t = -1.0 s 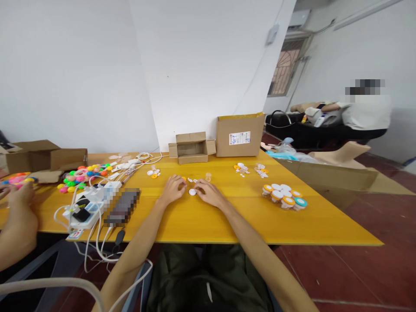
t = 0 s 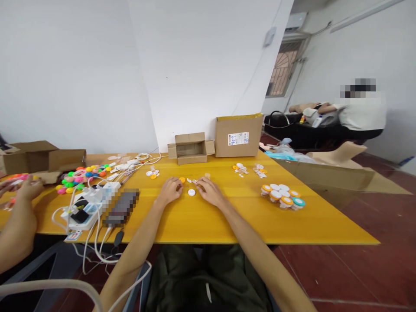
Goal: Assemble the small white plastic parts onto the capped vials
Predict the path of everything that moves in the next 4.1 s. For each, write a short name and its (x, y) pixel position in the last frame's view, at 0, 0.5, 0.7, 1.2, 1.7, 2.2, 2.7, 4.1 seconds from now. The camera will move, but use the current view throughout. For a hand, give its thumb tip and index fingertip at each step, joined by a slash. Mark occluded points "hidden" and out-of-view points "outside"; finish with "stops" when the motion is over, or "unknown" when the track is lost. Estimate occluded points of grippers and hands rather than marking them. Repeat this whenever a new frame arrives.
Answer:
left hand: (180, 188)/(182, 190) (180, 187)/(182, 190) (180, 186)/(182, 190) (185, 188)/(187, 190) (189, 189)/(191, 192) stops
right hand: (198, 188)/(193, 188) (203, 183)/(199, 183) (205, 182)/(201, 183) (195, 188)/(192, 185) (190, 198)/(189, 191) stops

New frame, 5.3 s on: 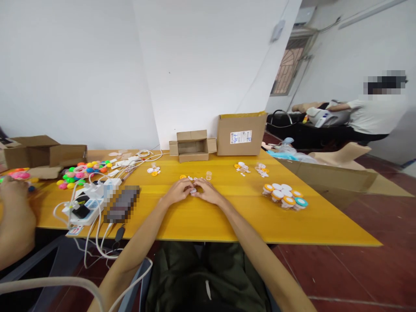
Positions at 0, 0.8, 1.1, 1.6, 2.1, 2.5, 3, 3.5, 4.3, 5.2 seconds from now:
right hand: (190, 195)/(190, 190) (191, 195)/(191, 190) (192, 190)/(190, 189) (197, 188)/(191, 190) (197, 188)/(190, 189) (197, 188)/(191, 190) stops

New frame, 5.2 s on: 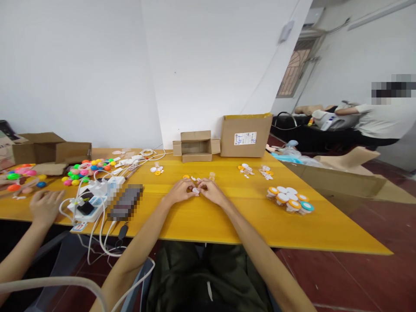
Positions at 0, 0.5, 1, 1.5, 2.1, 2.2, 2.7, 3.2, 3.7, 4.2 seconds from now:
round orange cap: (186, 177) (186, 177) (186, 177) (186, 178) (203, 184) (203, 184) (201, 185) (198, 188) stops
left hand: (198, 195)/(194, 193) (197, 194)/(195, 193) (194, 195)/(196, 193) (197, 197)/(198, 195) (197, 196)/(196, 193) (196, 197)/(196, 193) (196, 195)/(196, 189) (201, 195)/(200, 187) stops
right hand: (197, 191)/(196, 192) (198, 190)/(196, 192) (198, 181)/(193, 180) (187, 181)/(185, 181) (204, 182)/(203, 185) (204, 182)/(202, 185) (200, 185)/(199, 188) (197, 190)/(195, 192) stops

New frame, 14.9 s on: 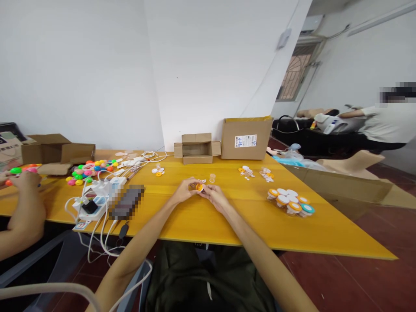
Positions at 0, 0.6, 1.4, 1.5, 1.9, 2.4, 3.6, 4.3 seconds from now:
left hand: (201, 192)/(203, 185) (203, 194)/(203, 187) (201, 196)/(204, 190) (202, 196)/(204, 190) (203, 196)/(204, 188) (188, 182)/(192, 176) (191, 180)/(192, 183) (198, 180)/(200, 182)
right hand: (200, 185)/(199, 188) (198, 185)/(198, 191) (201, 190)/(199, 191) (201, 190)/(199, 191) (202, 188)/(200, 191) (209, 186)/(203, 185) (204, 184)/(201, 185) (198, 183)/(199, 183)

